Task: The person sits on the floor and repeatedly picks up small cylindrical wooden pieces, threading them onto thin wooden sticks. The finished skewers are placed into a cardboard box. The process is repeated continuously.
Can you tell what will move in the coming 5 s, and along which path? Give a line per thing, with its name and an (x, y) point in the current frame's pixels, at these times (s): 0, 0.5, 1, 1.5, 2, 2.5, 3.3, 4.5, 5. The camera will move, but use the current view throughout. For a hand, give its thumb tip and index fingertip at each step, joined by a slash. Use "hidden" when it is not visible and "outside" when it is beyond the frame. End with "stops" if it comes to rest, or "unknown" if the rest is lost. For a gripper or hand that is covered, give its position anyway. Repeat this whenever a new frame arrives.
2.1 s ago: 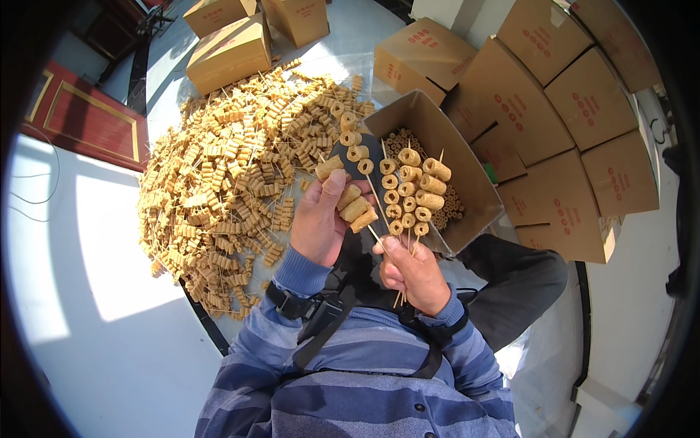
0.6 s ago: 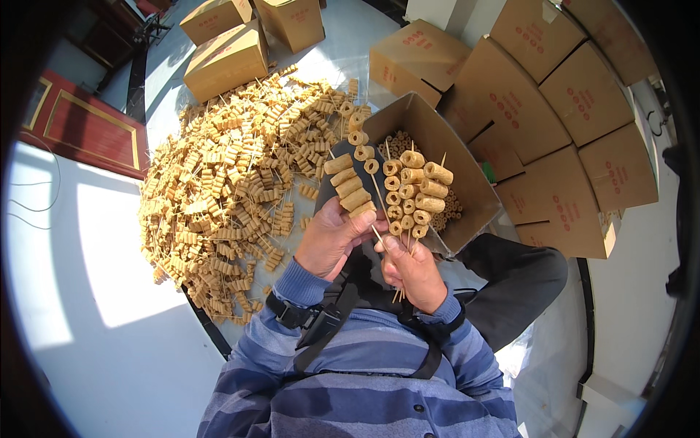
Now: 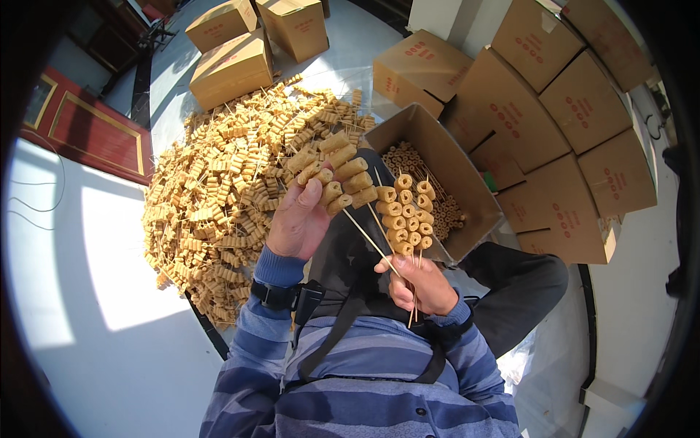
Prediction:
bunch of skewers with tan rolls: (406, 216) (403, 217) (409, 209) (408, 212) (469, 199) (412, 214) (397, 217) (382, 228) (383, 230)
skewer with tan rolls: (315, 177) (304, 183) (348, 218) (362, 220) (348, 226) (367, 275) (360, 287) stops
skewer with tan rolls: (350, 170) (325, 183) (366, 220) (377, 223) (354, 213) (373, 267) (363, 270) (354, 255) (354, 255)
left hand: (314, 178)/(330, 159) (300, 190)/(313, 162) (343, 227)/(362, 190) (353, 223)/(371, 195) (329, 249)/(350, 193) (346, 301)/(363, 248) (348, 291)/(354, 279) (342, 209)/(354, 205) (355, 223)/(365, 215)
right hand: (398, 254)/(378, 272) (398, 254)/(371, 264) (406, 245)/(380, 262) (408, 249)/(382, 267) (458, 228)/(429, 241) (422, 251)/(397, 276) (409, 249)/(387, 273) (395, 264)/(376, 292) unknown

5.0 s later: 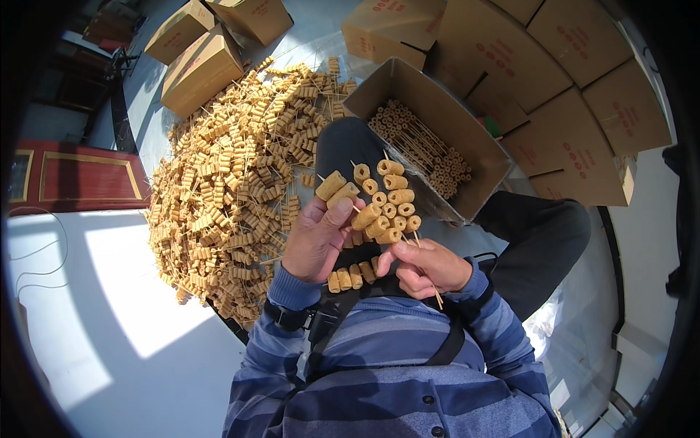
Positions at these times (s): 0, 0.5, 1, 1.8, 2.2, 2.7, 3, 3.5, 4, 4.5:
bunch of skewers with tan rolls: (377, 205) (376, 200) (376, 196) (367, 218) (362, 217) (367, 219) (368, 222) (366, 218) (361, 216) (358, 218)
left hand: (343, 205)/(355, 192) (358, 210)/(369, 198) (378, 225)/(381, 205) (306, 207)/(373, 173) (315, 200)/(362, 167) (332, 216)/(371, 168) (347, 218)/(370, 167) (331, 209)/(360, 165) (330, 195)/(354, 184) (309, 205)/(354, 186)

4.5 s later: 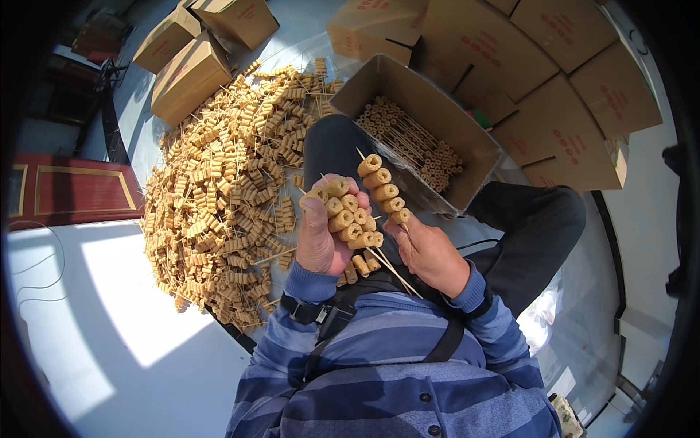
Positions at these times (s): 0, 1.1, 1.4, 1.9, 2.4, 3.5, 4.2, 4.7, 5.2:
bunch of skewers with tan rolls: (350, 212) (341, 203) (292, 202) (347, 267) (355, 255) (337, 224) (346, 237) (348, 234) (343, 236)
left hand: (299, 200)/(344, 181) (314, 204)/(347, 178) (250, 201)/(280, 169) (346, 298)/(349, 244) (350, 276)/(354, 232) (352, 243)/(324, 187) (353, 263)/(335, 193) (346, 261)/(336, 196) (340, 262)/(334, 197)
right hand: (394, 229)/(398, 224) (341, 242)/(359, 174) (375, 232)/(373, 168) (374, 221)/(370, 203) (370, 224)/(366, 211) (380, 262)/(364, 253) (372, 259)/(375, 245) (373, 254)/(380, 238) (374, 247)/(385, 243)

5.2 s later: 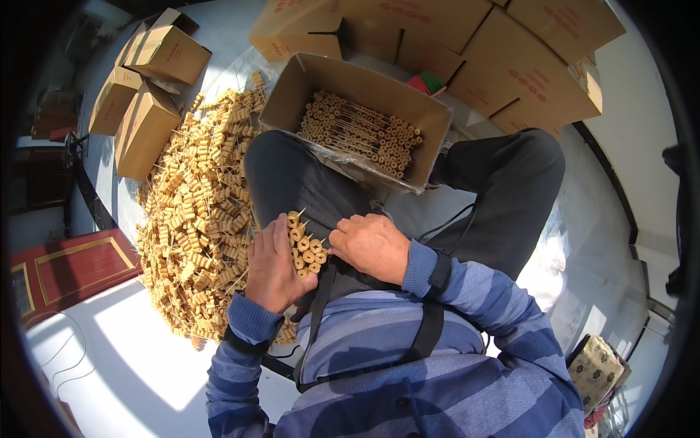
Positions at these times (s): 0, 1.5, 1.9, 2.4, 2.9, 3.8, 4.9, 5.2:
bunch of skewers with tan rolls: (305, 247) (354, 166) (353, 166) (356, 165) (350, 138) hidden hidden hidden
small bunch of tan roll skewers: hidden hidden hidden hidden hidden (273, 232) (269, 222) (256, 201)
left hand: (308, 274)/(281, 214) (341, 172)/(368, 146) (339, 171)/(365, 145) (351, 163)/(369, 148) (353, 117)/(355, 92) (286, 255)/(297, 257) (280, 236)/(273, 235) (268, 217)/(257, 226)
right hand: (335, 252)/(346, 244) (381, 224)/(378, 215) (376, 224)/(380, 217) (376, 223)/(379, 214) (370, 229)/(381, 224) (391, 235)/(393, 225) (394, 220)/(394, 212) (397, 221)/(396, 212)

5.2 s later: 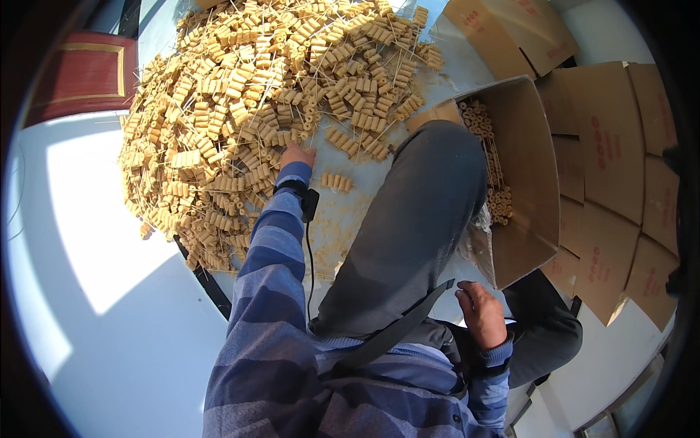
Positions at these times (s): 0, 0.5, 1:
left hand: (312, 149)/(291, 146) (319, 149)/(304, 157) (302, 165)/(296, 165)

